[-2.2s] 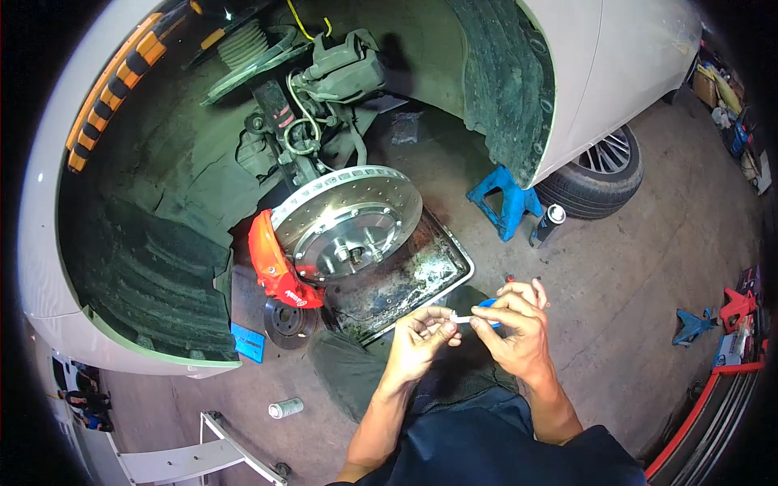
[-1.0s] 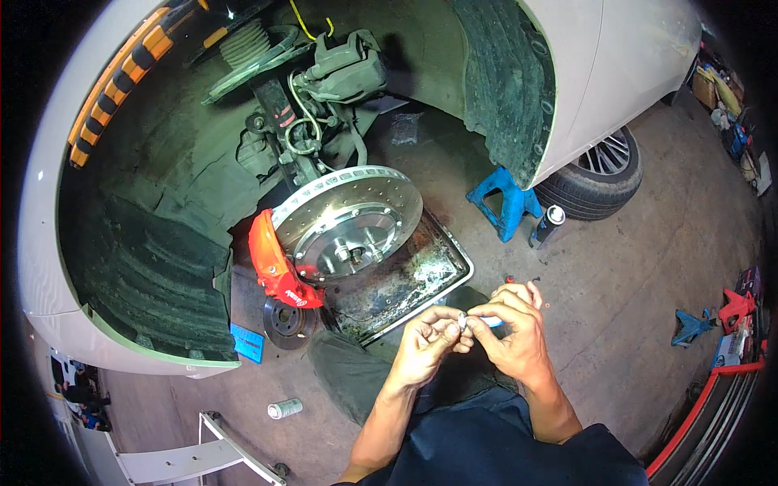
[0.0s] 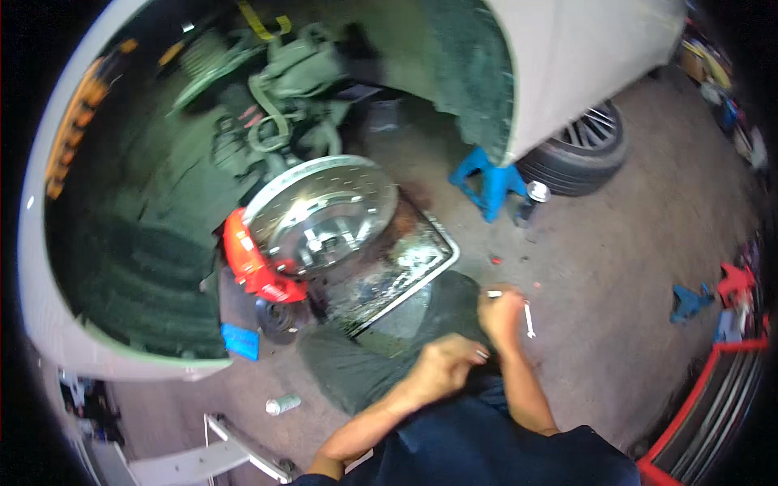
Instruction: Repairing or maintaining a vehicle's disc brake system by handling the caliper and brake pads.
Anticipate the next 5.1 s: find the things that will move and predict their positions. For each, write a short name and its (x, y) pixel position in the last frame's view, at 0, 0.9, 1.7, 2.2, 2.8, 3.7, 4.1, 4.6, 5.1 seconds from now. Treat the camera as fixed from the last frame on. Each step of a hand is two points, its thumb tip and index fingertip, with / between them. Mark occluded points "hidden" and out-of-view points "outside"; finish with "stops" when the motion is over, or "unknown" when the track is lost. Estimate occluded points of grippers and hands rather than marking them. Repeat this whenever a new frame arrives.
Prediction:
small threaded metal fitting: (494, 294) (508, 272) (358, 239) (236, 214) hidden hidden hidden hidden hidden
left hand: (477, 354)/(484, 349) (222, 215)/(224, 206) (234, 212)/(242, 186) (245, 214)/(223, 184) (230, 239)/(229, 227) stops
right hand: (486, 300)/(489, 301) (500, 277)/(508, 266) (241, 192)/(242, 185) (242, 205)/(235, 208) (245, 207)/(255, 193) (251, 204)/(253, 194) (249, 205)/(254, 194) (254, 201)/(261, 189) (251, 211)/(257, 197)

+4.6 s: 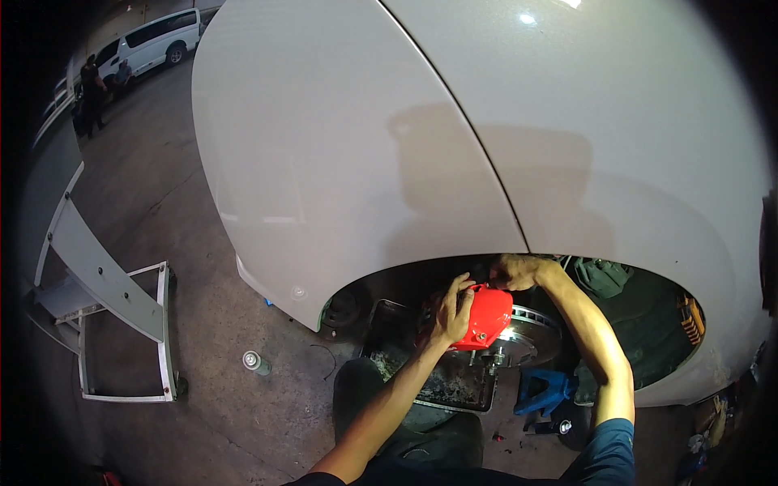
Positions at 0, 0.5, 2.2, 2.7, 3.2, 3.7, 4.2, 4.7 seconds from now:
small silver wrench: hidden hidden (472, 480) (486, 443) (513, 309) (481, 285) (483, 285) (487, 266)
left hand: (468, 290)/(468, 274) (468, 290)/(467, 274) (464, 264)/(463, 261) (464, 284)/(457, 276) (490, 309)/(484, 303) (463, 279)/(459, 285) (467, 283)/(464, 287) (480, 247)/(475, 245)
right hand: (496, 284)/(499, 278) (490, 287)/(493, 279) outside (490, 473)/(491, 471) (514, 296)/(513, 288) (490, 279)/(486, 276) (490, 281)/(484, 278) (499, 276)/(489, 279)

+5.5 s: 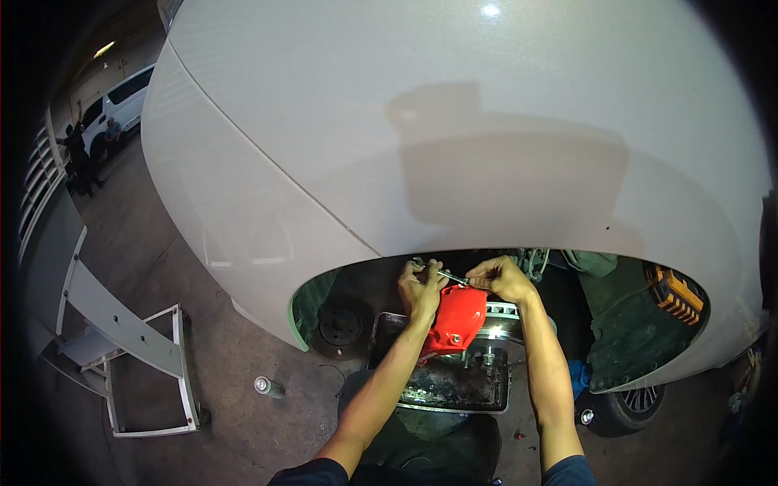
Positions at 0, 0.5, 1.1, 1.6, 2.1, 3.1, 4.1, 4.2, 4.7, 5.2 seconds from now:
small silver wrench: (442, 272) (439, 282) (471, 265) (468, 262) (437, 276) (439, 281) (464, 263) (464, 265) (444, 270) (441, 287)
left hand: (433, 260)/(428, 263) (428, 272)/(422, 276) (479, 252)/(481, 256) (475, 245)/(475, 251) (425, 265)/(420, 268) (426, 273)/(421, 278) (466, 243)/(468, 246) (468, 242)/(470, 244) (430, 259)/(417, 255) (429, 283)/(421, 288)

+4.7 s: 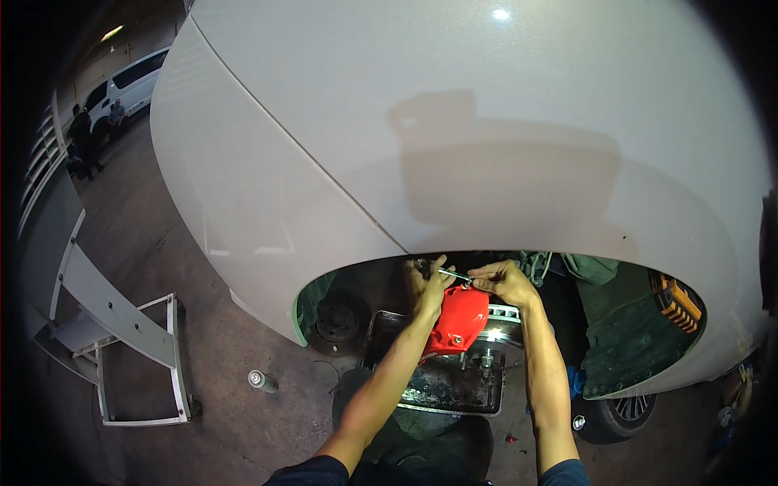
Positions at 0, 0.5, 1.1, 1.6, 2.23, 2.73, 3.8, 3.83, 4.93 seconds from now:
small silver wrench: (446, 271) (443, 288) (476, 265) (445, 270) (459, 269) (471, 268) (442, 274) (443, 269) (443, 282)
left hand: (433, 259)/(420, 255) (432, 283)/(423, 288) (486, 250)/(485, 257) (432, 257)/(423, 255) (453, 243)/(454, 241) (481, 245)/(486, 247) (429, 259)/(422, 263) (429, 252)/(425, 255) (429, 275)/(421, 283)

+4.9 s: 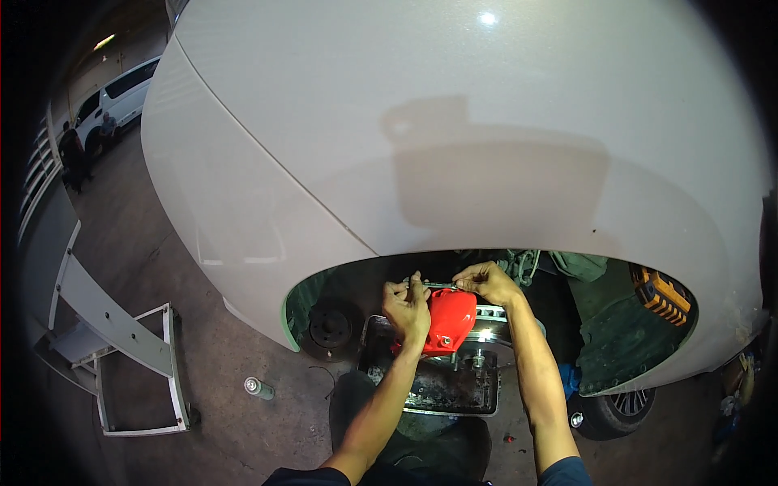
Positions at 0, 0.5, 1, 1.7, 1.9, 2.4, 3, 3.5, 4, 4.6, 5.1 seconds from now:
small silver wrench: (430, 284) (430, 291) (430, 279) (447, 261) (435, 273) (433, 290) (463, 269) (432, 278) (432, 280) (460, 263) (432, 279)
left hand: (417, 278)/(409, 286) (421, 287)/(408, 301) (422, 273)/(405, 273) (440, 247)/(437, 241) (428, 265)/(413, 262) (425, 291)/(412, 296) (471, 257)/(472, 254) (420, 270)/(410, 272) (420, 274)/(408, 275) (466, 244)/(470, 245) (418, 272)/(412, 272)

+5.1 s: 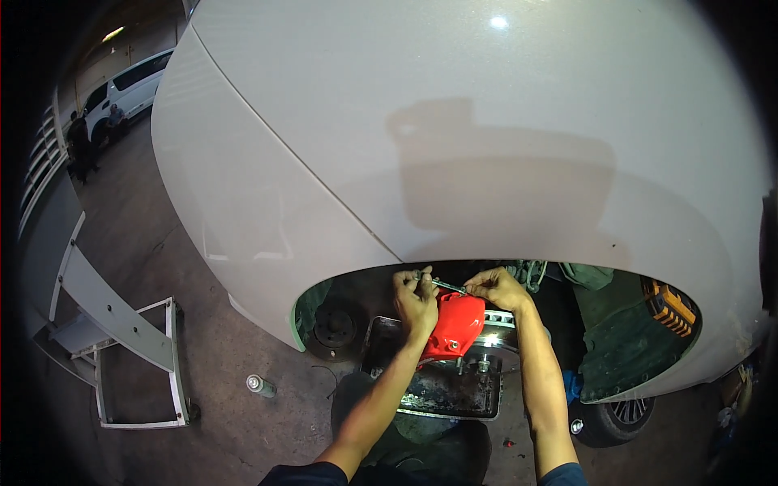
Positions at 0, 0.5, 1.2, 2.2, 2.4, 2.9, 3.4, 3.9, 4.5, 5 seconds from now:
small silver wrench: (441, 283) (441, 280) (438, 280) (444, 276) (447, 276) (473, 267) outside (497, 483) hidden hidden
left hand: (428, 275)/(422, 275) (427, 263)/(417, 262) (423, 268)/(423, 265) (430, 256)/(436, 262) (433, 252)/(439, 260) (460, 252)/(464, 257) unknown
right hand: (469, 290)/(466, 286) (473, 291)/(465, 286) (471, 292)/(464, 286) (472, 294)/(464, 289) (471, 294)/(464, 288) (488, 287)/(488, 276) outside outside (619, 223)/(626, 215) (615, 229)/(619, 219)

